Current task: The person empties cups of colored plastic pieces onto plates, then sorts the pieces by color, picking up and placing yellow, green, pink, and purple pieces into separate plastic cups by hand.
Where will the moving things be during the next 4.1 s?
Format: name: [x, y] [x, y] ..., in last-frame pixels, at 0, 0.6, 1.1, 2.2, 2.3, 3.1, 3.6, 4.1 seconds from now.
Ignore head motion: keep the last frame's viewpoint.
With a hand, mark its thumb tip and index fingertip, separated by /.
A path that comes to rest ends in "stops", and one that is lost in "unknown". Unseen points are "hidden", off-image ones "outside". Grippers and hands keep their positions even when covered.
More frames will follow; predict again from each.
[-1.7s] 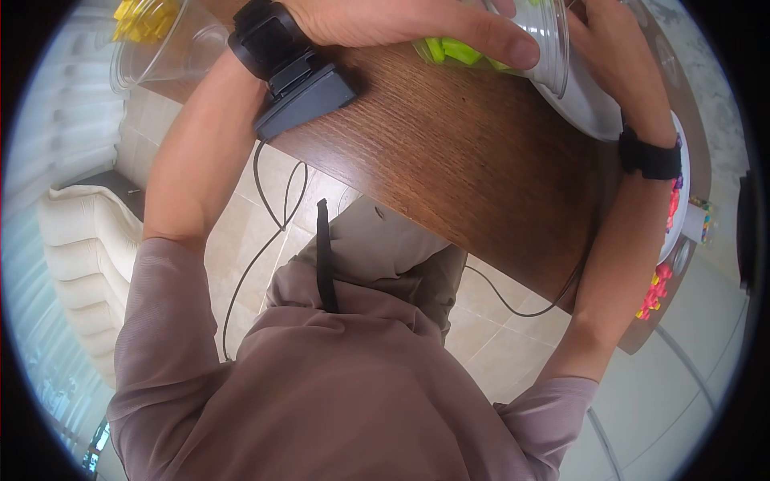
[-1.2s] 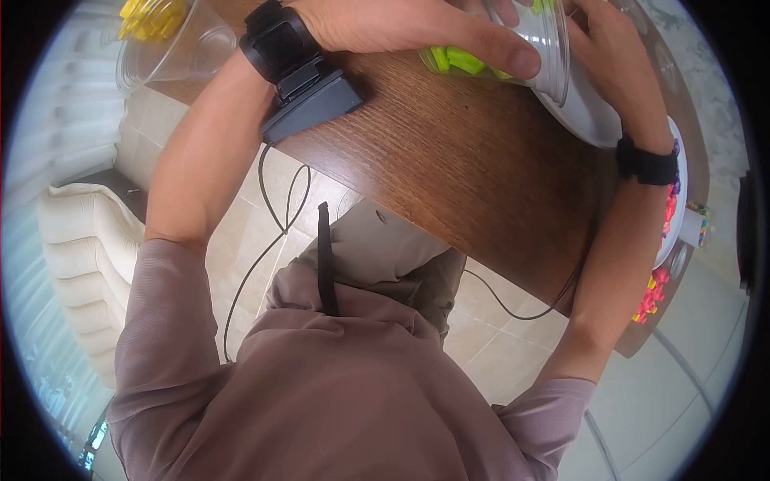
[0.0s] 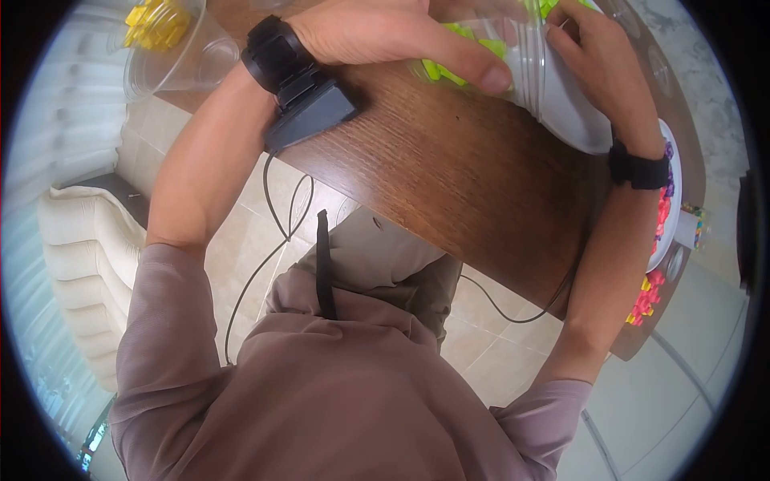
clear plastic cup with green pieces: [484, 51] [508, 52] [503, 51] [506, 47] stops
green square piece: hidden hidden hidden [605, 59] [600, 55] [591, 61] [583, 43] [583, 43]
green square piece: hidden hidden hidden hidden hidden [587, 104] [584, 107] [568, 35]
left hand: [496, 82]/[533, 33] [483, 91]/[522, 15] [467, 104]/[521, 27] [472, 95]/[515, 25] [474, 95]/[515, 25] [480, 92]/[517, 26] [478, 94]/[516, 29] [487, 90]/[519, 30]
right hand: [559, 25]/[570, 33] [550, 29]/[547, 10] [540, 40]/[546, 26] [601, 78]/[599, 63] [596, 76]/[597, 64] [586, 84]/[592, 73] [585, 84]/[583, 64] [592, 29]/[594, 8]

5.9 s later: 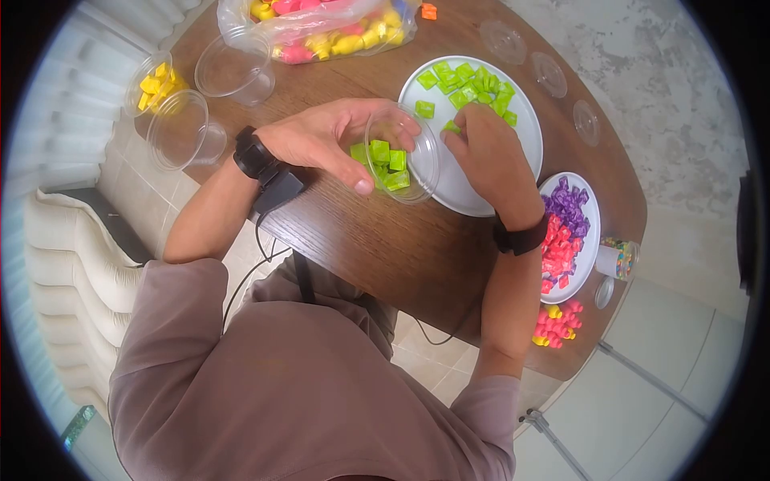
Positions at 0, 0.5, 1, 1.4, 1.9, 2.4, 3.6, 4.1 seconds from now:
clear plastic cup with green pieces: [397, 159] [396, 160] [396, 159] [379, 132] [384, 147] [380, 131] [388, 149] [391, 148]
left hand: [369, 199]/[417, 134] [369, 198]/[416, 134] [368, 198]/[419, 133] [333, 170]/[413, 111] [330, 194]/[425, 128] [342, 184]/[418, 107] [345, 199]/[425, 141] [351, 188]/[423, 124]
right hand: [450, 136]/[463, 129] [453, 131]/[465, 105] [460, 154]/[474, 153] [464, 151]/[477, 146] [467, 149]/[481, 143] stops

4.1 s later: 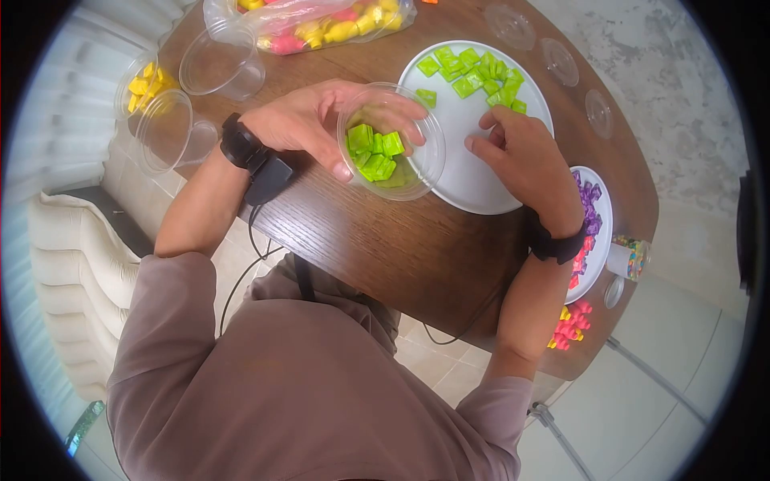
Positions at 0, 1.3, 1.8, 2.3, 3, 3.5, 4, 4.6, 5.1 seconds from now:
clear plastic cup with green pieces: [387, 143] [393, 166] [388, 167] [382, 169] [377, 174] [377, 174] [380, 173] [383, 162] [376, 162]
left hand: [342, 189]/[424, 115] [355, 213]/[421, 136] [342, 215]/[422, 136] [332, 213]/[414, 140] [343, 212]/[413, 148] [347, 215]/[417, 149] [350, 212]/[422, 140] [341, 206]/[417, 135] [341, 215]/[397, 130]
right hand: [476, 141]/[491, 132] [477, 134]/[493, 129] [475, 130]/[490, 128] [444, 145]/[442, 129] [398, 190]/[398, 181] [402, 191]/[396, 176] [407, 190]/[401, 172] [478, 100]/[484, 100] [499, 102]/[499, 96]

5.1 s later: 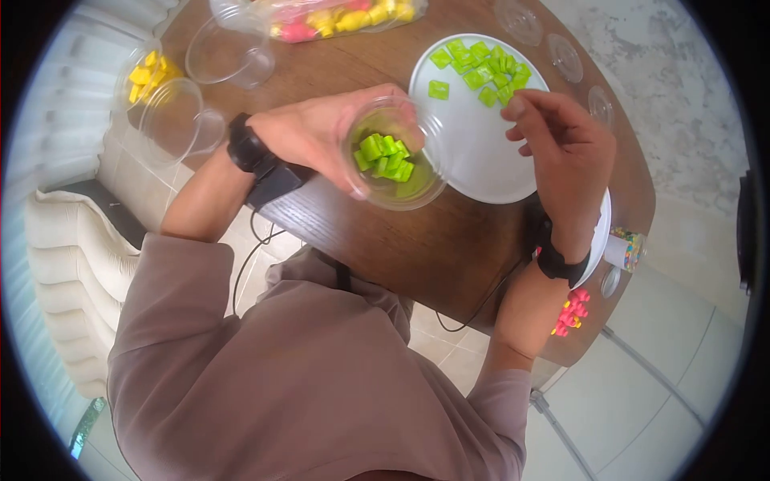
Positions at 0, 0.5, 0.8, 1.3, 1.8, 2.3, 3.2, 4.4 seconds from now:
clear plastic cup with green pieces: [392, 154] [396, 170] [388, 165] [405, 167] stops
green square piece: hidden [514, 112] [514, 112] [502, 102] [417, 150] hidden hidden hidden
left hand: [360, 207]/[414, 123] [376, 215]/[425, 133] [379, 215]/[423, 129] [384, 211]/[424, 143] [383, 212]/[420, 130] [290, 237]/[293, 201] outside outside
right hand: [515, 103]/[515, 96] [421, 192]/[425, 193] [414, 183]/[410, 181] [495, 106]/[500, 96] [435, 164]/[443, 134] [576, 120]/[579, 108] [552, 104]/[554, 100] [642, 94]/[638, 88]

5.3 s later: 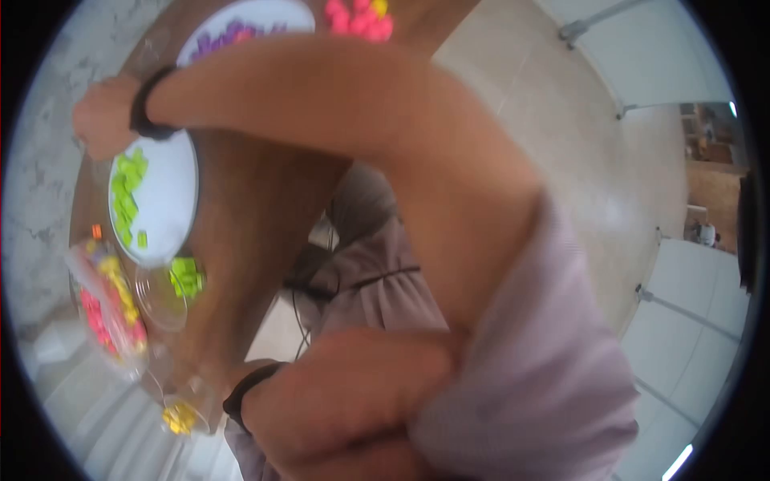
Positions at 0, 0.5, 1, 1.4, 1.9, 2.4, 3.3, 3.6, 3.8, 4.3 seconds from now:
left hand: [387, 422]/[400, 386] [367, 455]/[383, 397] [401, 351]/[397, 322] [244, 300]/[221, 265] unknown
right hand: [94, 148]/[95, 145] [72, 207]/[73, 195] [68, 167]/[71, 160] [86, 158]/[89, 154] [137, 156]/[136, 158] [134, 141]/[130, 147] [159, 171]/[158, 179] [164, 174]/[167, 180] [167, 184]/[169, 189] [171, 189]/[172, 194]

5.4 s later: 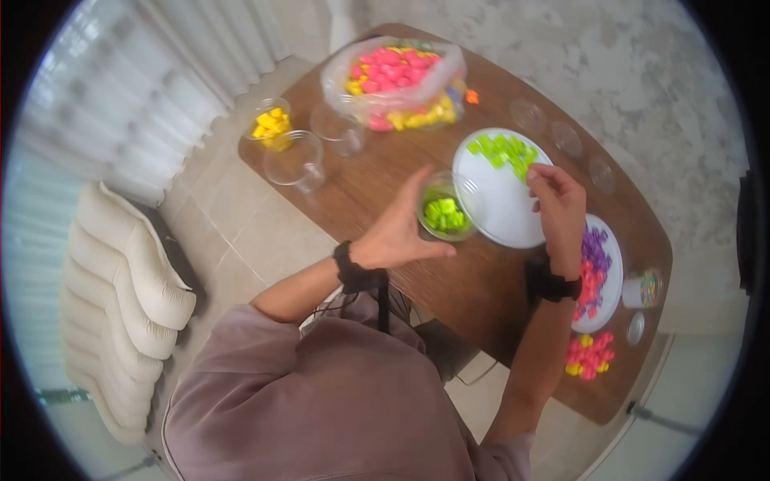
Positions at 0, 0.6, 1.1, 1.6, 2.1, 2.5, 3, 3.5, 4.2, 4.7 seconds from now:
clear plastic cup with green pieces: [446, 208] [454, 210] [462, 210] [452, 214] [453, 211] stops
green square piece: hidden hidden hidden hidden [529, 181] [527, 181] [463, 202] hidden hidden hidden
left hand: [448, 251]/[428, 164] [453, 241]/[450, 181] [459, 242]/[453, 187] stops
right hand: [533, 174]/[528, 168] [509, 184]/[514, 168] [510, 181]/[516, 169] [500, 172]/[510, 167] [537, 182]/[543, 174] [531, 188]/[538, 183] [490, 187]/[489, 175] [536, 176]/[538, 159] [523, 179]/[528, 163] [530, 177]/[535, 168]

